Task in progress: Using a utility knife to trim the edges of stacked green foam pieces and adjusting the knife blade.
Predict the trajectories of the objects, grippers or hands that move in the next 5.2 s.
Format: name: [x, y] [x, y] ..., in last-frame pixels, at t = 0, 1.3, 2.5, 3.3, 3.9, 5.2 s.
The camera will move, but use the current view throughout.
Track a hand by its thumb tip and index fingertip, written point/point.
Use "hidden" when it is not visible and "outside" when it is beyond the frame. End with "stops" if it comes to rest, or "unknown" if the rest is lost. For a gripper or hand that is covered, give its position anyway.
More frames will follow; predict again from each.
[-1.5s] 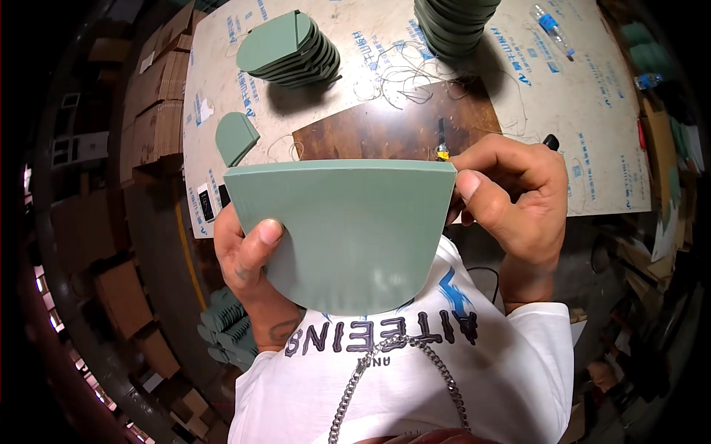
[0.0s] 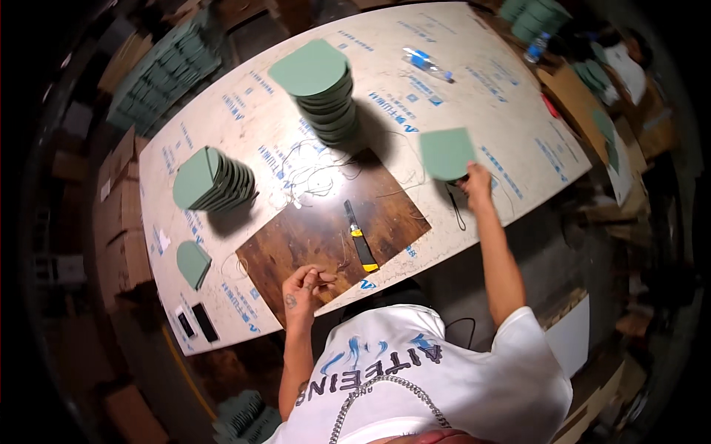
green rounded foam piece: [448, 153] [465, 130] stops
green rounded foam piece: [192, 178] [189, 184] [320, 291] [320, 287] [317, 293] [315, 285]
yellow and black utility knife: [360, 242] [351, 325] [306, 343] [315, 336] [334, 363] [541, 377]
left hand: [315, 269]/[324, 268] [180, 183]/[182, 181] [339, 283]/[341, 264] [336, 282]/[338, 265] [345, 311]/[350, 284] [503, 317]/[505, 314]
right hand: [467, 161]/[460, 166] [369, 332]/[377, 318] [318, 341]/[325, 343] [307, 342]/[315, 343] [358, 353]/[350, 347] [527, 342]/[507, 339]

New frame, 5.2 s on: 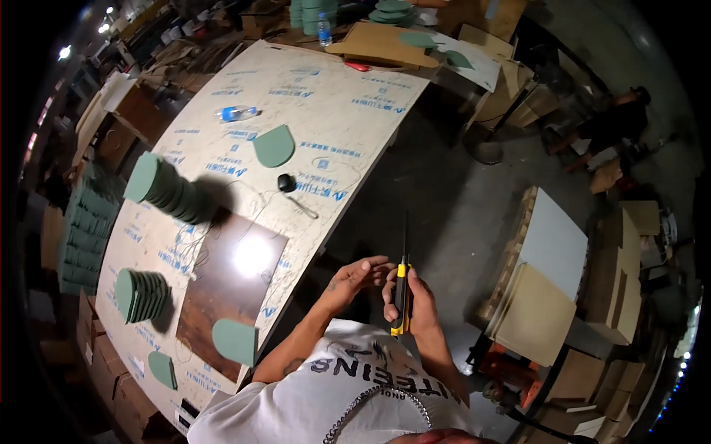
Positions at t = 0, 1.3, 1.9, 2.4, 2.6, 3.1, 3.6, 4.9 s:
yellow and black utility knife: [402, 289] [369, 91] [349, 58] [350, 56] [348, 57] [351, 60] [332, 55] [335, 61]
red utility knife: [357, 65] [355, 73] [386, 19] [383, 15] [379, 14] [375, 14] [368, 3] [385, 11]
left hand: [368, 263]/[384, 260] [358, 79]/[360, 90] [355, 54]/[354, 59] [355, 54]/[354, 55] [353, 55]/[353, 55] [355, 59]/[354, 58] [341, 59]/[337, 42] [359, 62]/[342, 65]
right hand: [417, 268]/[392, 280] [351, 87]/[347, 74] [392, 28]/[385, 43] [394, 23]/[387, 36] [391, 22]/[384, 35] [385, 20]/[379, 34] [394, 17]/[372, 21] [388, 53]/[375, 42]

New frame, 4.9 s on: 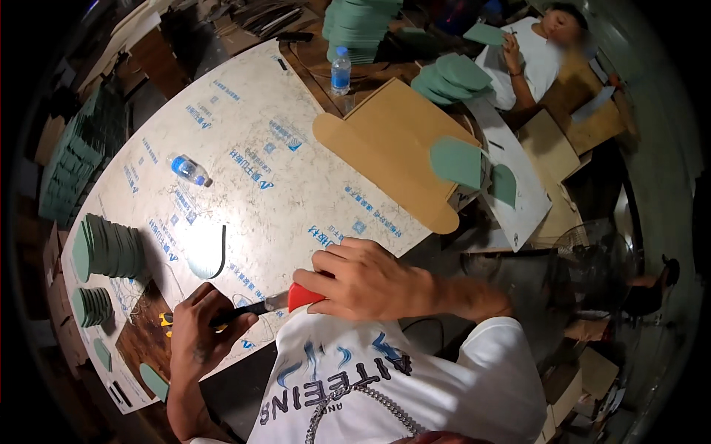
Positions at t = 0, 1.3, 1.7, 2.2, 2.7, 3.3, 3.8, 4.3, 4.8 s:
yellow and black utility knife: [213, 317] [239, 315] [239, 310] [235, 305] [233, 299] [233, 320] [258, 331] [258, 328] [270, 316]
red utility knife: [307, 295] [340, 278] [340, 278] [338, 275] [339, 262] [330, 284] [340, 280] [353, 269] [356, 269]
left hand: [254, 321]/[226, 317] [276, 303]/[263, 303] [275, 300]/[261, 301] [276, 302]/[257, 291] [263, 304]/[235, 290] [269, 331]/[238, 311] [251, 347]/[251, 337] [267, 325]/[250, 344] [277, 319]/[258, 339]
right hand: [315, 309]/[302, 278] [313, 290]/[322, 287] [312, 288]/[323, 285] [305, 283]/[317, 282] [312, 292]/[313, 267] [306, 302]/[321, 300] [320, 303]/[335, 293] [322, 307]/[333, 299] [332, 293]/[347, 278]

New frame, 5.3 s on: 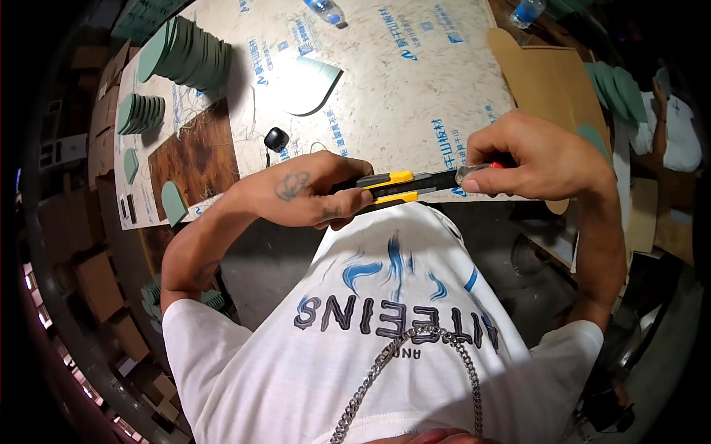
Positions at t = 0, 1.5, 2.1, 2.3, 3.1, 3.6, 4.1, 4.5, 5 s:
yellow and black utility knife: [378, 190] [358, 201] [353, 202] [353, 202] [356, 203] [350, 217] [343, 214] [332, 212] [333, 209]
red utility knife: [504, 168] [524, 159] [517, 153] [513, 153] [521, 150] [524, 194] [513, 160] [472, 174] [505, 163]
left hand: [372, 198]/[358, 209] [352, 219]/[335, 222] [342, 219]/[334, 218] [342, 219]/[333, 218] [339, 211]/[342, 224] [305, 189]/[350, 248] [286, 236]/[353, 250] [278, 208]/[317, 239] [341, 194]/[359, 223]
right hand: [468, 187]/[489, 179] [486, 187]/[513, 166] [486, 186]/[511, 168] [487, 187]/[502, 166] [489, 187]/[513, 174] [454, 201]/[468, 154] [454, 172]/[471, 160] [432, 154]/[443, 180] [448, 155]/[454, 133]

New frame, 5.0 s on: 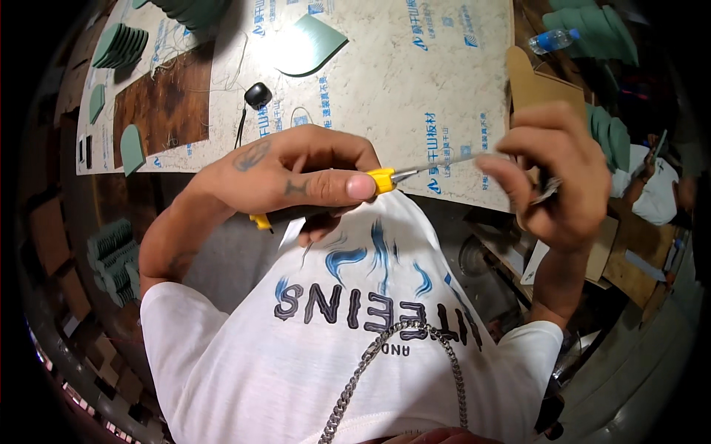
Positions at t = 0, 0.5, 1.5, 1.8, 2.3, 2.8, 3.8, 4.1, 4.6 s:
yellow and black utility knife: [350, 191] [371, 241] [371, 183] [371, 179] [373, 175] [372, 165] [344, 148] [345, 158] [342, 164]
red utility knife: [544, 194] [547, 242] [590, 174] [520, 185] [528, 182] [508, 176] [506, 174] [493, 173] [496, 171]
left hand: [377, 179]/[368, 211] [388, 203]/[385, 266] [400, 212]/[378, 188] [400, 220]/[374, 159] [397, 212]/[373, 154] [393, 193]/[378, 145] [398, 157]/[346, 176] [397, 161]/[335, 182] [392, 168]/[331, 189]
right hand: [490, 167]/[506, 150] [473, 250]/[519, 168] [530, 139]/[526, 109] [453, 169]/[475, 146] [470, 161]/[482, 151] [460, 149]/[473, 137] [497, 157]/[483, 153] [479, 177]/[477, 168] [485, 182]/[486, 163]

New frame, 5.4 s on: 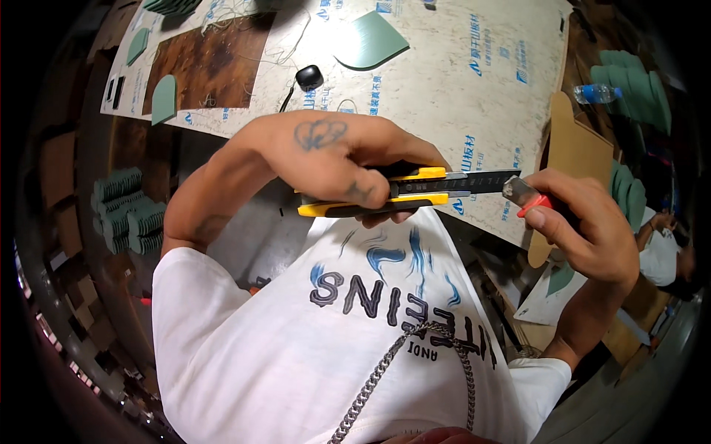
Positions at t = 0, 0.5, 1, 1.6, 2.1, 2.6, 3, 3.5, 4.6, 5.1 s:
yellow and black utility knife: [400, 191] [407, 178] [403, 182] [401, 180] [404, 182] [410, 185] [405, 180] [404, 183] [397, 197] [399, 207]
red utility knife: [539, 206] [547, 204] [538, 199] [535, 196] [538, 201] [531, 201] [525, 194] [522, 194] [533, 198] [520, 207]
left hand: [403, 200]/[438, 180] [452, 166]/[403, 199] [448, 186]/[398, 202] [445, 187]/[392, 190] [442, 190]/[397, 192] [450, 190]/[401, 191] [443, 186]/[395, 188] [442, 187]/[396, 191] [378, 203]/[386, 211] [425, 210]/[395, 221]
right hand: [527, 216]/[526, 205] [540, 213]/[537, 196] [523, 206]/[524, 201] [517, 213]/[528, 199] [519, 220]/[528, 202] [512, 221]/[526, 202] [503, 208]/[519, 196] [491, 186]/[517, 197] [493, 196]/[528, 206] [483, 207]/[515, 212]

